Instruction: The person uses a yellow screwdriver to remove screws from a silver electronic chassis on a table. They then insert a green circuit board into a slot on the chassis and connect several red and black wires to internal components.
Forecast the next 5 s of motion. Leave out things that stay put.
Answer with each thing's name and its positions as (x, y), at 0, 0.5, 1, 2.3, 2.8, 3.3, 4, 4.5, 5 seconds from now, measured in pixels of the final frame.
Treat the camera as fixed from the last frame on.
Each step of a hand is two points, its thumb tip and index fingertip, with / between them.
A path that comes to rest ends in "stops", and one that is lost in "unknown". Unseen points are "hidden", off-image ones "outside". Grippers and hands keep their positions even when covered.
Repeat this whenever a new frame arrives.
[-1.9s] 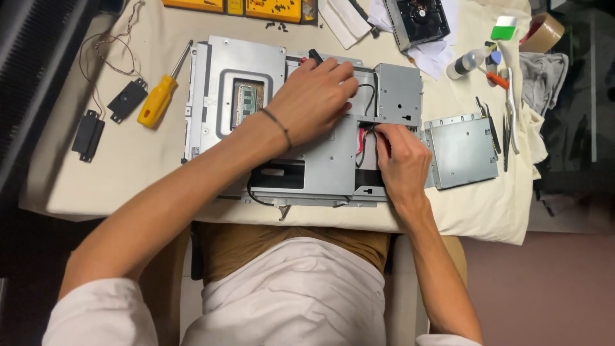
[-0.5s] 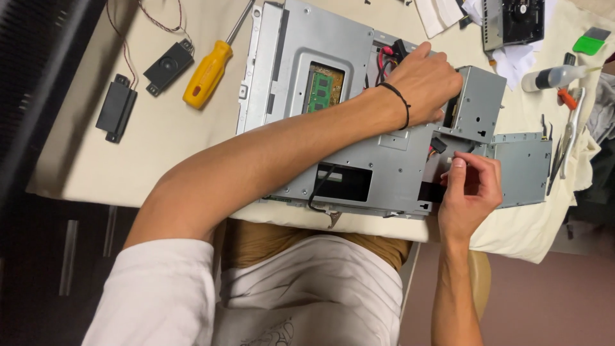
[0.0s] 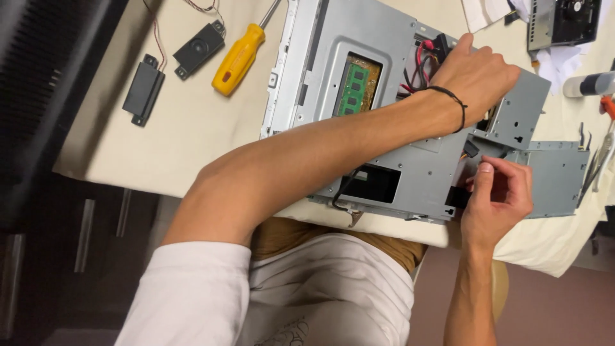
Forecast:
left hand: (464, 86)/(491, 93) (474, 85)/(497, 95) (475, 90)/(493, 98) (484, 92)/(518, 86) (480, 100)/(508, 105) (479, 96)/(517, 89) (475, 90)/(504, 95) (467, 90)/(501, 89) (468, 92)/(502, 88)
right hand: (491, 164)/(484, 160) (494, 168)/(488, 166) (514, 141)/(538, 121) (515, 143)/(540, 127) (516, 142)/(540, 126) (516, 142)/(540, 126) (516, 141)/(540, 126) (513, 140)/(537, 124) (511, 139)/(537, 123)

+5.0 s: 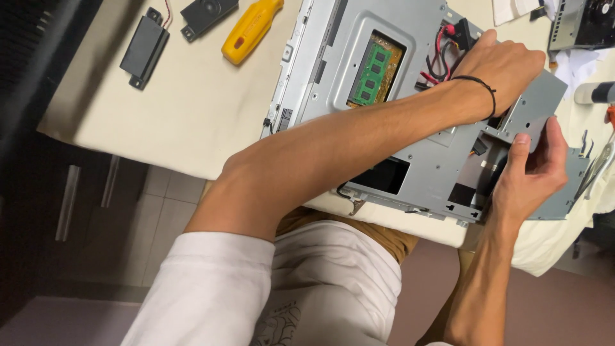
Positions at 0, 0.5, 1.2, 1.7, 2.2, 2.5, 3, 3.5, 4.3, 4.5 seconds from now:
thin black cable: hidden (514, 59) (491, 75) (517, 78) (484, 111) (484, 107) (483, 111) (480, 111) hidden hidden
left hand: (484, 83)/(520, 82) (467, 80)/(462, 77) (439, 84)/(462, 74) (515, 98)/(493, 94) (469, 122)/(470, 116) (459, 123)/(490, 90) (491, 104)/(477, 104) (488, 98)/(475, 106) (435, 107)/(440, 110) (417, 105)/(433, 107)
right hand: (525, 136)/(553, 121) (536, 149)/(549, 132) (536, 154)/(546, 145) (532, 154)/(538, 146) (534, 153)/(536, 145) (536, 154)/(538, 148) (536, 152)/(536, 147) (535, 153)/(536, 148) (533, 157)/(534, 151) (541, 161)/(544, 156)

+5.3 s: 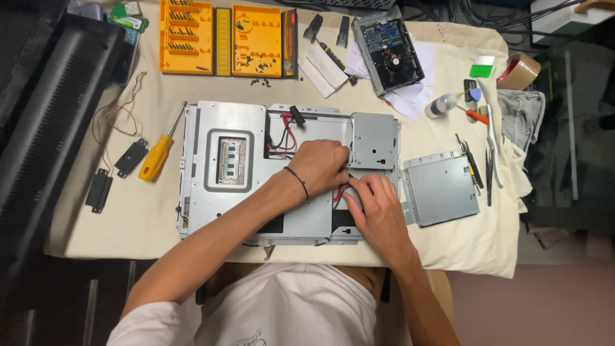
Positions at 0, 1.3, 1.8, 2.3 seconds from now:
left hand: (347, 174)/(337, 167) (339, 163)/(333, 171) (339, 164)/(326, 165) (331, 161)/(324, 162)

